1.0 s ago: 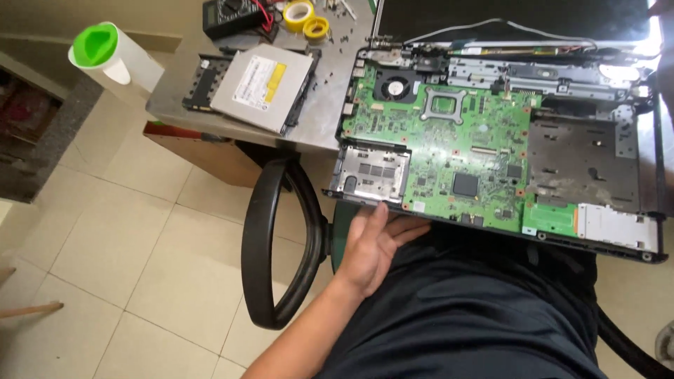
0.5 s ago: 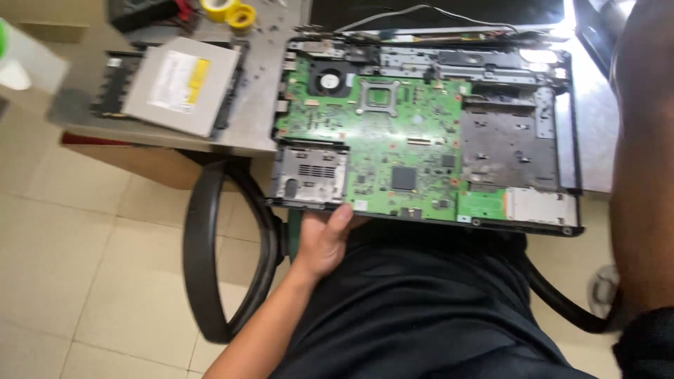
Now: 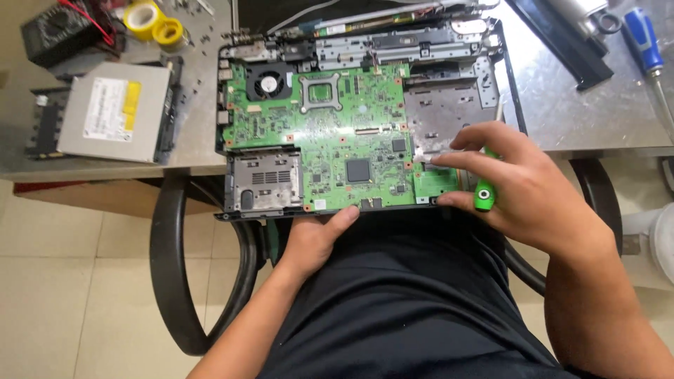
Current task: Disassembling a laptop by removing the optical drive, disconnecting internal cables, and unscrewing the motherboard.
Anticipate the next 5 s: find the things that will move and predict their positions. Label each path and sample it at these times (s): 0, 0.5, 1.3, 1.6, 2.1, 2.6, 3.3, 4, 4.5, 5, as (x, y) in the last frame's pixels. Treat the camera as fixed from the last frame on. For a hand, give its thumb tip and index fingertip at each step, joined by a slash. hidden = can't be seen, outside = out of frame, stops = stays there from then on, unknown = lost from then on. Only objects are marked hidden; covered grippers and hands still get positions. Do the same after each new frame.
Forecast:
opened laptop with exposed green motherboard: (363, 121) (359, 117) (361, 116) (362, 114) (358, 114) (357, 112) (357, 118) (376, 113) stops
green-handled screwdriver: (488, 174) (478, 170) (535, 132) (549, 125) outside (561, 44) stops
blue-handled screwdriver: (649, 58) (649, 58) (649, 58) (649, 58) (649, 58) (649, 58) outside (589, 61) (486, 116) (482, 114)
left hand: (352, 211)/(348, 196) (357, 213)/(356, 217) (353, 207)/(354, 193) (354, 210)/(352, 204) (350, 205)/(358, 208) (355, 203)/(363, 203) (358, 211)/(359, 200) (419, 205)/(421, 195) (410, 191)/(414, 187) (410, 191)/(413, 189)
right hand: (440, 204)/(435, 160) (443, 193)/(438, 162) (512, 125)/(559, 105) (523, 121)/(574, 100) outside (540, 62)/(558, 37) outside (538, 66)/(561, 68) (450, 123)/(600, 42) (449, 129)/(572, 36)

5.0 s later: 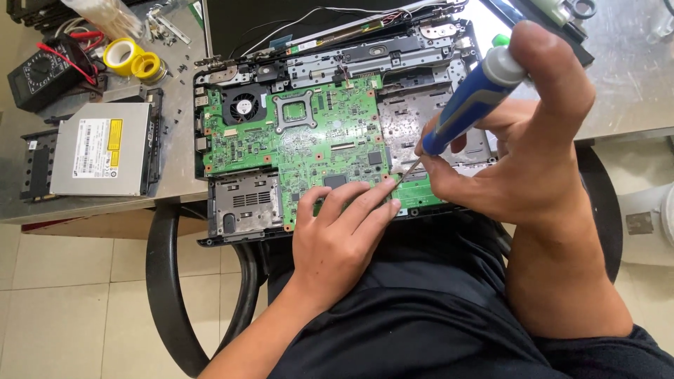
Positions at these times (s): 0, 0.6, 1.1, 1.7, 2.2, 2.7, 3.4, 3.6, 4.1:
blue-handled screwdriver: (453, 122) (439, 145) (443, 138) (438, 133) (443, 140) (450, 130) (456, 134) (450, 135) (457, 132)
right hand: (421, 139)/(520, 42) (459, 109)/(453, 68) (482, 109)/(470, 60) (460, 119)/(466, 47) (464, 163)/(476, 57) (454, 121)/(504, 42) (463, 127)/(503, 45) (481, 130)/(478, 54) (452, 144)/(505, 50)

